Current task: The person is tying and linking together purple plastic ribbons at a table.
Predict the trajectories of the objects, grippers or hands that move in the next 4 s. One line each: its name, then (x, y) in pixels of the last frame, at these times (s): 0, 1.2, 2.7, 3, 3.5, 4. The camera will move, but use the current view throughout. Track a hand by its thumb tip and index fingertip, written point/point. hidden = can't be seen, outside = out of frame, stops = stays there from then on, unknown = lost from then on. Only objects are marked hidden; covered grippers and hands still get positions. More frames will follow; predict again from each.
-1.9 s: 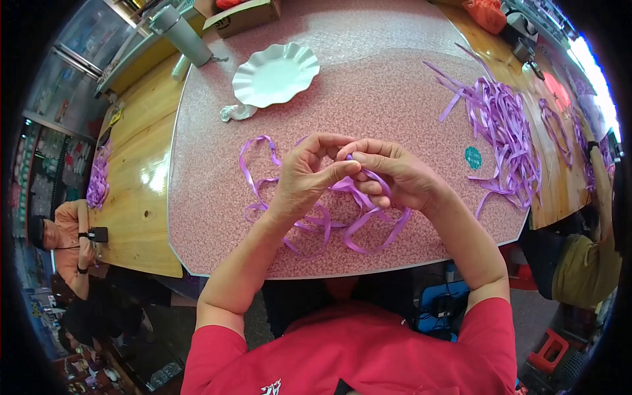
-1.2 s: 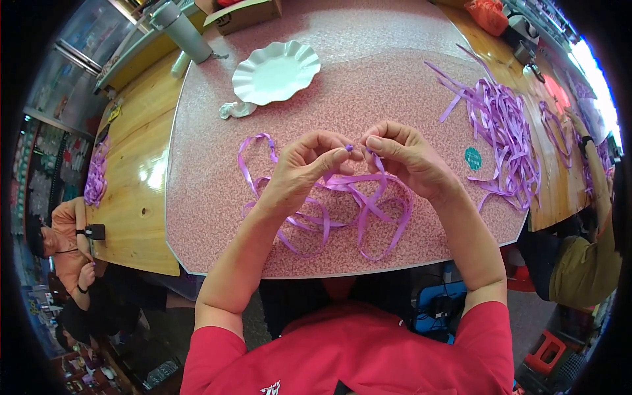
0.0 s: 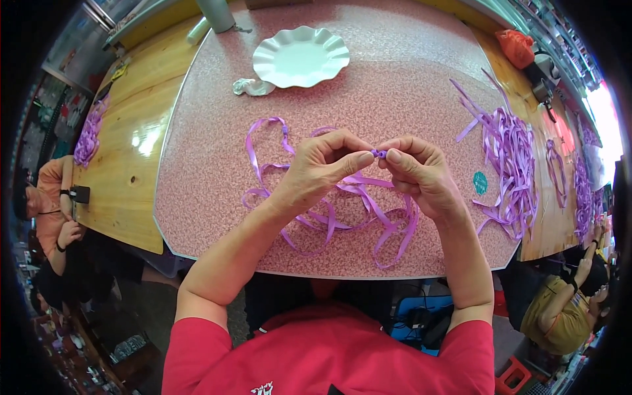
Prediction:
right hand: (393, 151)/(383, 148) (397, 148)/(382, 151) (382, 165)/(384, 153) (382, 165)/(385, 152) (378, 169)/(380, 159) (376, 171)/(373, 158)

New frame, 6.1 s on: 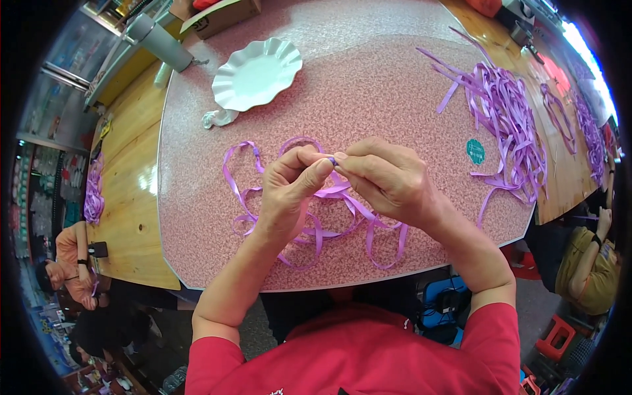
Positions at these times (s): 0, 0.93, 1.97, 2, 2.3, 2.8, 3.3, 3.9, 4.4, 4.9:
left hand: (327, 166)/(330, 164) (335, 172)/(343, 170) (321, 166)/(330, 177) (320, 167)/(329, 177) (318, 168)/(332, 174) (332, 171)/(333, 179) (314, 165)/(324, 176) (312, 168)/(325, 179) (317, 171)/(322, 186) (315, 166)/(327, 176)
right hand: (345, 171)/(342, 162) (342, 173)/(343, 160) (337, 178)/(333, 161) (336, 180)/(333, 162) (338, 177)/(334, 162) (349, 181)/(336, 168) (334, 180)/(329, 165) (334, 184)/(333, 168) (333, 187)/(335, 171) (333, 185)/(326, 174)

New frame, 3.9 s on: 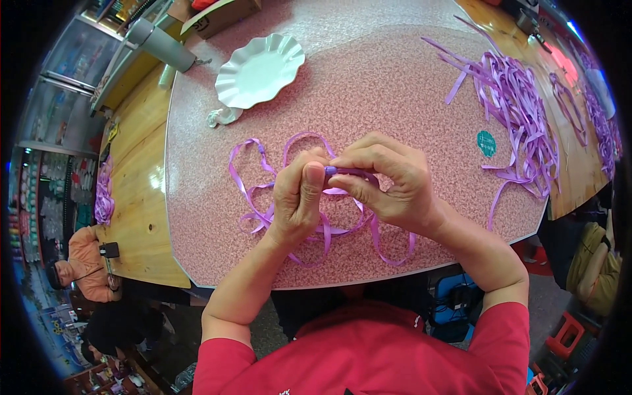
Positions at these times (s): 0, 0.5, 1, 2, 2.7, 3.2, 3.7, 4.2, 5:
left hand: (316, 165)/(330, 175) (321, 167)/(327, 183) (318, 162)/(332, 172) (332, 176)/(332, 177) (335, 172)/(334, 165) (336, 180)/(338, 173) (335, 177)/(343, 166) (323, 171)/(339, 173) (336, 167)/(346, 182)
right hand: (339, 180)/(337, 164) (338, 183)/(339, 167) (338, 181)/(329, 170) (341, 169)/(340, 188) (347, 175)/(341, 159) (344, 181)/(342, 167) (348, 183)/(343, 170) (344, 180)/(339, 163) (351, 175)/(349, 166)

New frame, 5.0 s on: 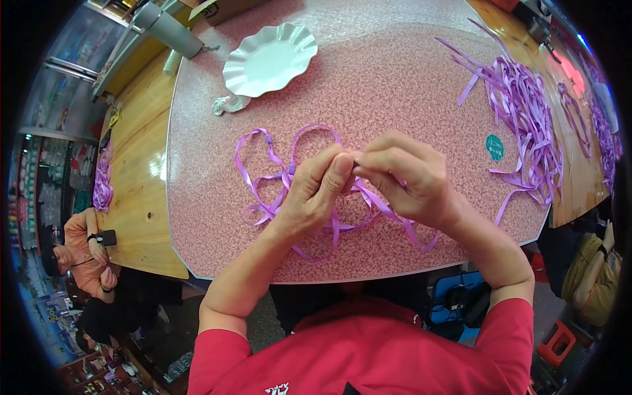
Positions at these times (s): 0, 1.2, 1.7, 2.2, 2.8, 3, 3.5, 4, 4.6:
left hand: (348, 162)/(356, 178) (346, 169)/(352, 168) (340, 163)/(346, 161) (352, 172)/(353, 169) (351, 175)/(359, 179) (354, 182)/(364, 170) (346, 162)/(365, 170) (348, 166)/(350, 166) (354, 164)/(346, 150)
right hand: (362, 171)/(362, 162) (359, 177)/(356, 161) (360, 171)/(359, 155) (361, 173)/(361, 155) (363, 183)/(364, 165) (361, 186)/(364, 172) (361, 170)/(360, 156) (368, 168)/(361, 154) (369, 165)/(357, 150)

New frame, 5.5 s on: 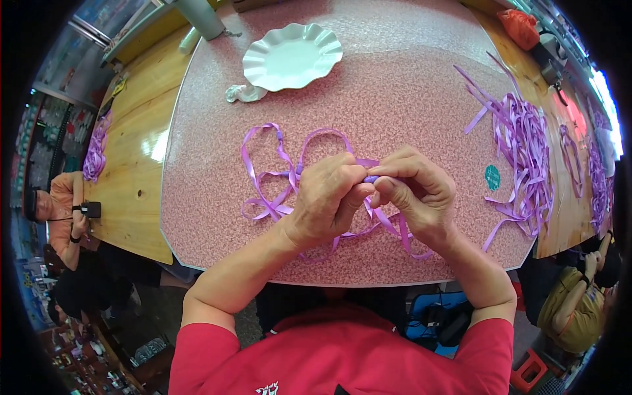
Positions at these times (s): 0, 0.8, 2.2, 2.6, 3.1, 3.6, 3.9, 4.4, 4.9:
purple ribbon with clasp: (375, 210) (372, 205) (387, 201) (344, 178) (118, 139) (126, 135) stops
bunch of purple ribbon loops: (287, 177) (287, 177) (305, 188) (285, 187) (118, 143) (123, 140) stops
left hand: (374, 188)/(367, 178) (359, 172)/(366, 168) (322, 225)/(346, 143) (296, 173)/(289, 168) (58, 137)/(50, 128) (328, 197)/(346, 193) (392, 226)/(408, 213) (399, 231)/(412, 213) (403, 231)/(413, 214)
right hand: (380, 189)/(373, 174) (374, 183)/(372, 163) (400, 121)/(394, 112) (404, 124)/(397, 120) (405, 122)/(399, 118) (407, 142)/(404, 134) (507, 185)/(508, 182) (510, 210)/(513, 201) (515, 215)/(518, 203)

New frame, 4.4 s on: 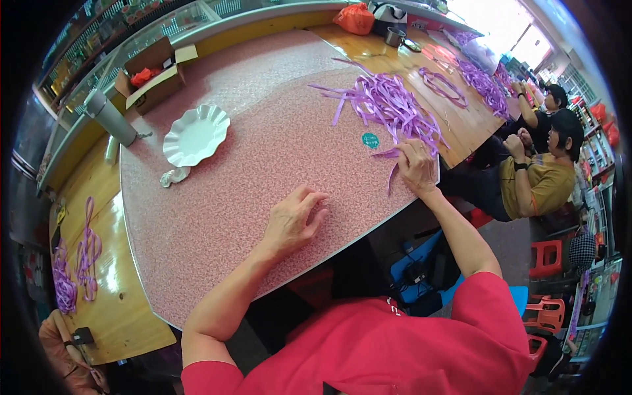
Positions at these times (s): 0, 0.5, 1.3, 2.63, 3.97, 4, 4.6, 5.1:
loose purple ribbon strip: (397, 163) (400, 159) (394, 169) (350, 177) (288, 183) (288, 183) (303, 181) (307, 176)
left hand: (324, 213)/(325, 196) (327, 211)/(327, 196) (322, 209)/(324, 199) (336, 185)/(342, 190) (258, 182)/(260, 193) (257, 183)/(259, 193) (259, 160)/(261, 176) (210, 154)/(200, 145)
right hand: (402, 152)/(400, 145) (411, 153)/(408, 143) (407, 155)/(407, 157) (362, 169)/(360, 168) (311, 185)/(307, 178) (313, 184)/(309, 178) (266, 170)/(261, 164) (272, 153)/(271, 151)

